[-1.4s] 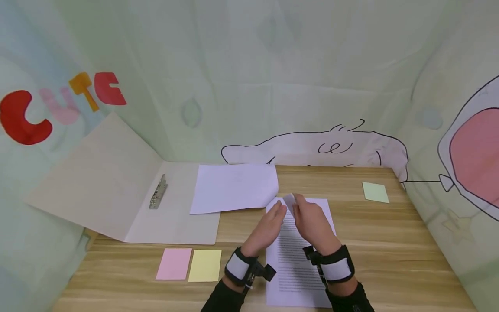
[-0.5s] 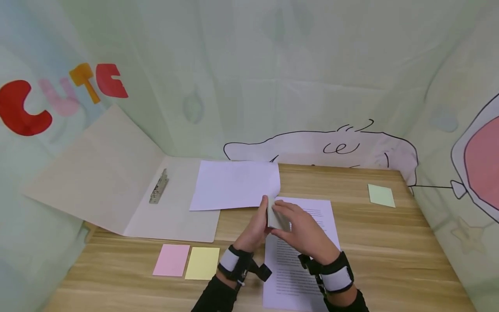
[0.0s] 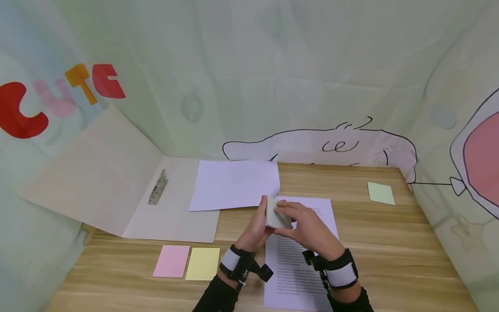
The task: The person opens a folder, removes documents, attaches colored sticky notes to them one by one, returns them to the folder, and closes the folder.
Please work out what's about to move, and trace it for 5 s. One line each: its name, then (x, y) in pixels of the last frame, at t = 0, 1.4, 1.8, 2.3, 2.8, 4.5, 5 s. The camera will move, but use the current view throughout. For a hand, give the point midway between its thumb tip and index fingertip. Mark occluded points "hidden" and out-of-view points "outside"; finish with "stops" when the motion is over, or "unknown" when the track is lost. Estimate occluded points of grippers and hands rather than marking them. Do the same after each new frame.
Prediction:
gray-blue sticky note pad: (277, 215) (278, 220) (279, 223) (279, 226) (255, 222) (138, 261) (140, 260)
single gray-blue sticky note: hidden hidden (278, 210) (286, 208) (307, 202) (310, 223) (309, 222)
left hand: (264, 196) (273, 207) (277, 208) (274, 209) (251, 209) (127, 247) (126, 250)
right hand: (265, 220) (270, 211) (275, 211) (283, 206) (298, 207) (300, 223) (299, 223)

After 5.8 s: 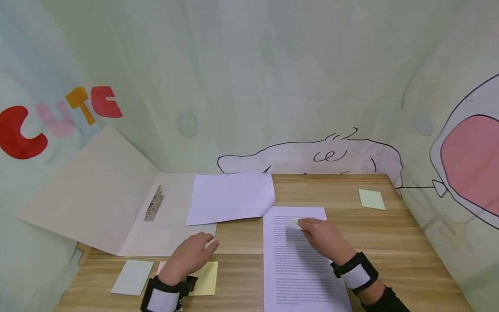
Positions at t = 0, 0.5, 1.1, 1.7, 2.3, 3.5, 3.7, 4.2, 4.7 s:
single gray-blue sticky note: (300, 224) (284, 220) (281, 218) (281, 217) (282, 219) (283, 218) (283, 219) stops
left hand: (207, 241) (264, 228) (268, 223) (269, 228) (268, 234) stops
right hand: (289, 226) (277, 221) (274, 219) (272, 222) (269, 225) (261, 223) (265, 223) (279, 221) (288, 221)

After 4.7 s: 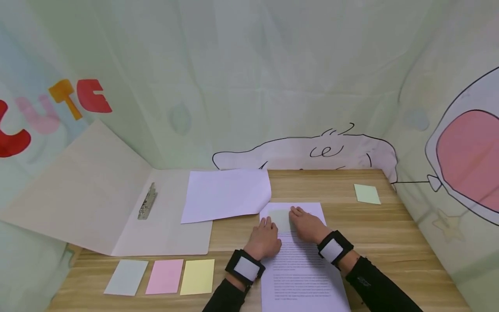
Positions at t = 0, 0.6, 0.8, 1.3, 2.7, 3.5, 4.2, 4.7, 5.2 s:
green sticky note pad: (367, 194) (367, 194) (367, 194) (364, 191) (362, 194) (356, 205) (349, 215) (347, 216) (331, 213)
left hand: (266, 230) (266, 228) (266, 228) (266, 228) (271, 232) (272, 234) (270, 232) (274, 238) (283, 238)
right hand: (285, 217) (322, 196) (338, 191) (349, 198) (349, 201) (344, 213) (338, 223) (336, 221) (320, 217)

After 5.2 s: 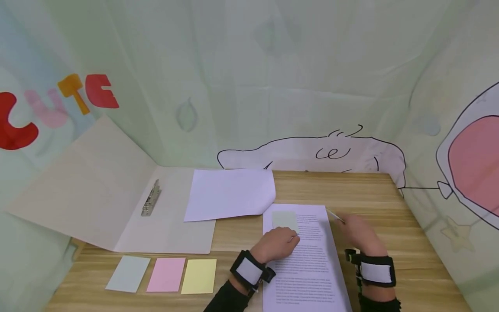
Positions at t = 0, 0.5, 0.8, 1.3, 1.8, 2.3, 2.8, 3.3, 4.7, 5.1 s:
green sticky note pad: (337, 217) (301, 219) (294, 224) (291, 222) (292, 223) (292, 225) (294, 225) (296, 226) (296, 237) (292, 234)
single green sticky note: hidden hidden hidden hidden hidden hidden hidden (295, 215) (299, 218) (314, 211)
left hand: (286, 240) (288, 217) (285, 214) (281, 210) (282, 211) (280, 207) (282, 207) (286, 214) (291, 222) (287, 222)
right hand: (325, 220) (291, 220) (280, 222) (281, 228) (283, 230) (285, 226) (287, 227) (289, 218) (294, 219) (308, 215)

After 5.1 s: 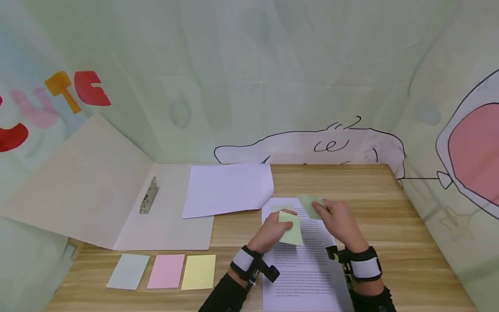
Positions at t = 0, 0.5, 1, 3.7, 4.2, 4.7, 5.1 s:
green sticky note pad: (291, 229) (273, 229) (220, 239) (98, 265) (97, 266) (87, 272) (87, 272)
single green sticky note: (312, 206) (312, 214) (315, 223) (316, 248) (315, 247) (314, 248) (312, 251)
left hand: (285, 217) (264, 220) (211, 233) (79, 261) (83, 263) (140, 244) (223, 256)
right hand: (306, 210) (308, 223) (305, 225) (302, 247) (301, 246) (302, 247) (302, 251)

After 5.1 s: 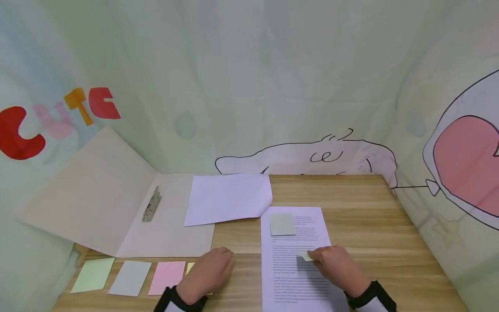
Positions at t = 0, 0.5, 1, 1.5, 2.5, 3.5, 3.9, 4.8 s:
single green sticky note: (310, 256) (304, 265) (304, 269) (304, 268) (310, 266) (309, 272) stops
left hand: (223, 260) (278, 273) (285, 280) (288, 287) (289, 289) (289, 286) (288, 286) (214, 214)
right hand: (300, 256) (297, 262) (296, 269) (293, 271) (286, 267) (306, 268) (313, 269) (318, 290)

